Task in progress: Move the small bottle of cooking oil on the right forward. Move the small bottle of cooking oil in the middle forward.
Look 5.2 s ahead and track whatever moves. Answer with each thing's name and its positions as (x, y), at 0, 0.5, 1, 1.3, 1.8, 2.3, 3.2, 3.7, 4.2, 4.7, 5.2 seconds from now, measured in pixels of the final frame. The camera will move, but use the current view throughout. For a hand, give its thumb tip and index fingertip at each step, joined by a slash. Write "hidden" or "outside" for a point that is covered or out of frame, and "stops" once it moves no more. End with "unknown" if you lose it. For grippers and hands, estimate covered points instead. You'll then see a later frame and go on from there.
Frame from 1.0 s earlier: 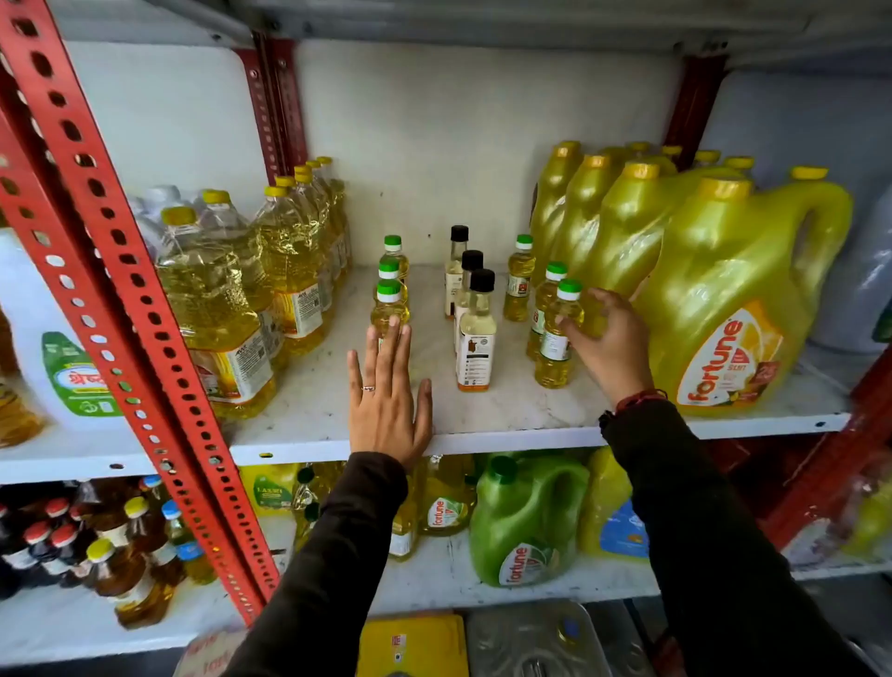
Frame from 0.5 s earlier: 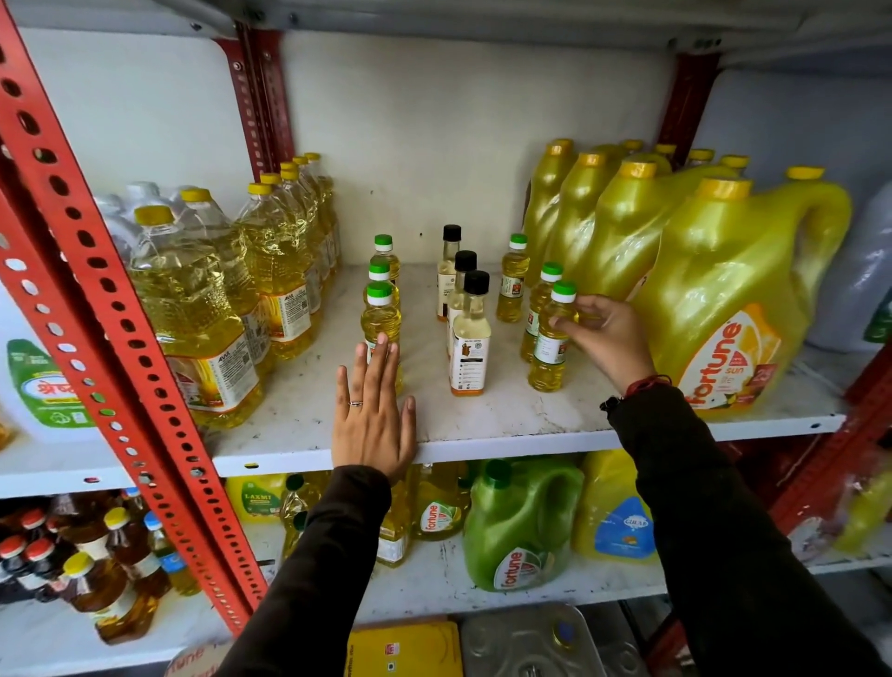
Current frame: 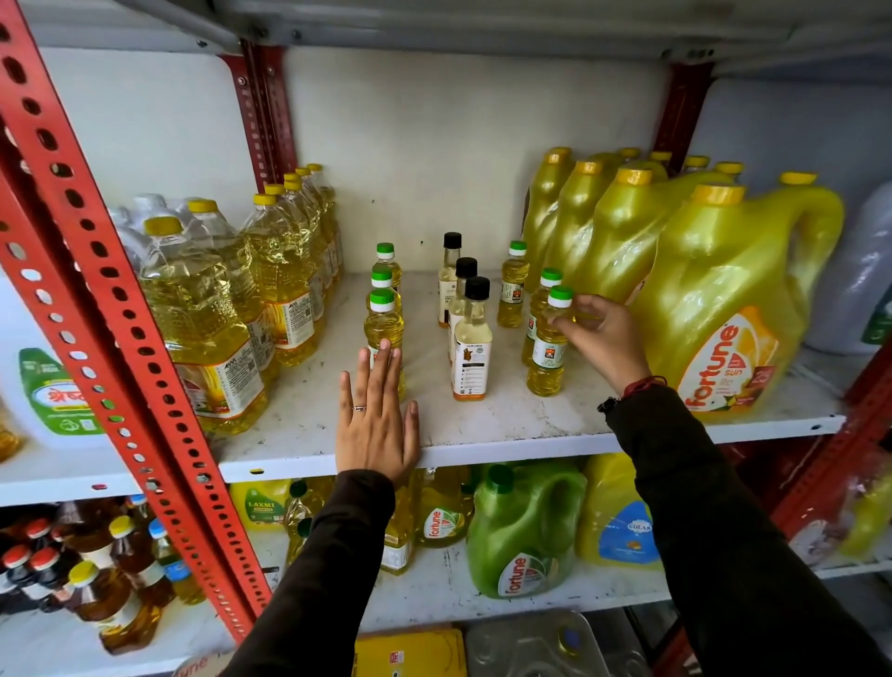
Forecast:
small green-capped oil bottle: (551, 346) (550, 346) (550, 346) (557, 352) (586, 377) (587, 380) (583, 370) stops
small black-capped oil bottle: (471, 346) (471, 346) (471, 346) (471, 346) (471, 346) (471, 346) (464, 347) (465, 347) (473, 355) (489, 378) (491, 381)
right hand: (549, 317)/(564, 300) (540, 316)/(568, 305) (538, 327)/(564, 310) (545, 334)/(566, 317) (574, 356)/(600, 337) (577, 338)/(618, 304) (455, 323)/(476, 310) (457, 322)/(476, 308) (463, 328)/(478, 313) (480, 349)/(498, 329) (478, 354)/(505, 333)

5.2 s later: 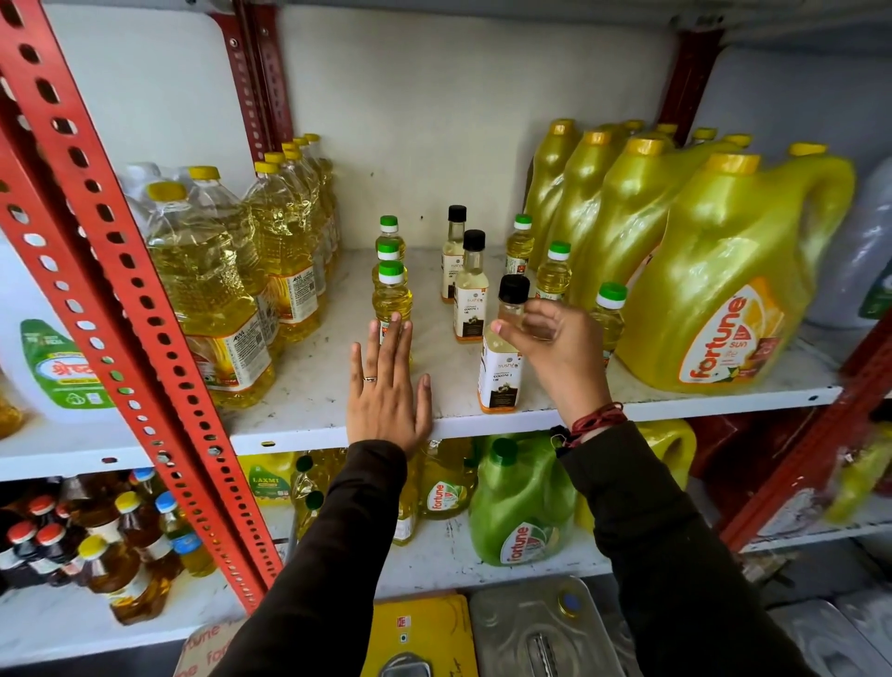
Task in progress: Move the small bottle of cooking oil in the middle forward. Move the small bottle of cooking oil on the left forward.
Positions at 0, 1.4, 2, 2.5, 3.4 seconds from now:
small green-capped oil bottle: (392, 304) (391, 324) (391, 324) (385, 351) (383, 362)
left hand: (421, 373)/(397, 321) (349, 375)/(324, 320) stops
right hand: (491, 325)/(516, 304) (364, 303)/(403, 288) (372, 309)/(392, 291) (367, 334)/(388, 311) (362, 345)/(390, 318)

